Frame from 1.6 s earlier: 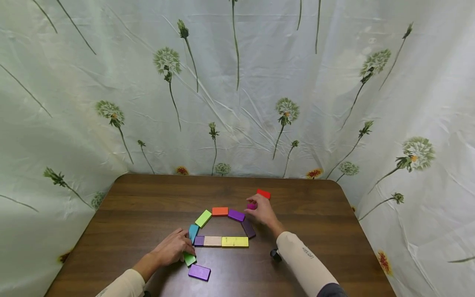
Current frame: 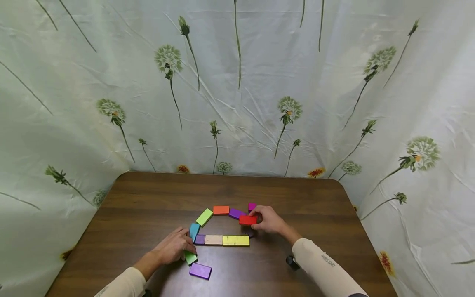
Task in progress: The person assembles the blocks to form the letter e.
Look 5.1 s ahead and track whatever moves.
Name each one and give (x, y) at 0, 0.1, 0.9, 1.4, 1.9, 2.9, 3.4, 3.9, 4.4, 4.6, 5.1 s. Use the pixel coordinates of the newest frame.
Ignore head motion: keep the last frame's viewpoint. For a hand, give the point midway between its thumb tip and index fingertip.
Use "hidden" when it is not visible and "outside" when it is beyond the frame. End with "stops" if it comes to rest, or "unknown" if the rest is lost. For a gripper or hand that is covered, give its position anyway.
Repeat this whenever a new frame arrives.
red rectangular block: (248, 220) (244, 226) (221, 270) (220, 272) stops
small pink square block: (264, 211) (264, 211) (264, 211) (264, 211) (264, 211) (264, 211) (264, 211) (263, 212) (265, 216) (266, 216) (266, 229)
right hand: (248, 223) (245, 230) (223, 273) (221, 277) (220, 278) (228, 257) (259, 213) (263, 215) (264, 218) (264, 219) (265, 233)

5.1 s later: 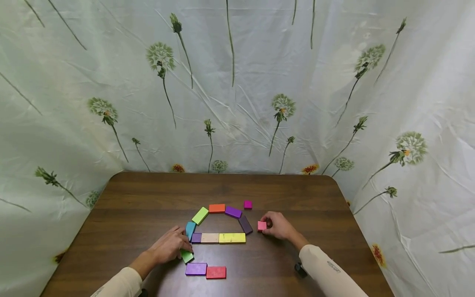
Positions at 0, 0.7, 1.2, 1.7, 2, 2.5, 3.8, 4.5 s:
small pink square block: (262, 225) (245, 249) (235, 262) (232, 269) stops
right hand: (260, 230) (243, 254) (232, 267) (230, 274) (230, 276) (229, 277) (242, 221) (248, 210)

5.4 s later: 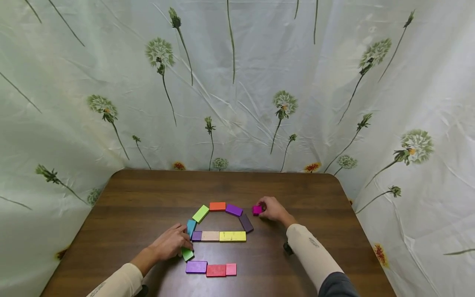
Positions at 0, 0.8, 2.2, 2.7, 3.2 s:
small magenta square block: (257, 210) (250, 233) (241, 268) stops
right hand: (257, 213) (249, 238) (241, 273) stops

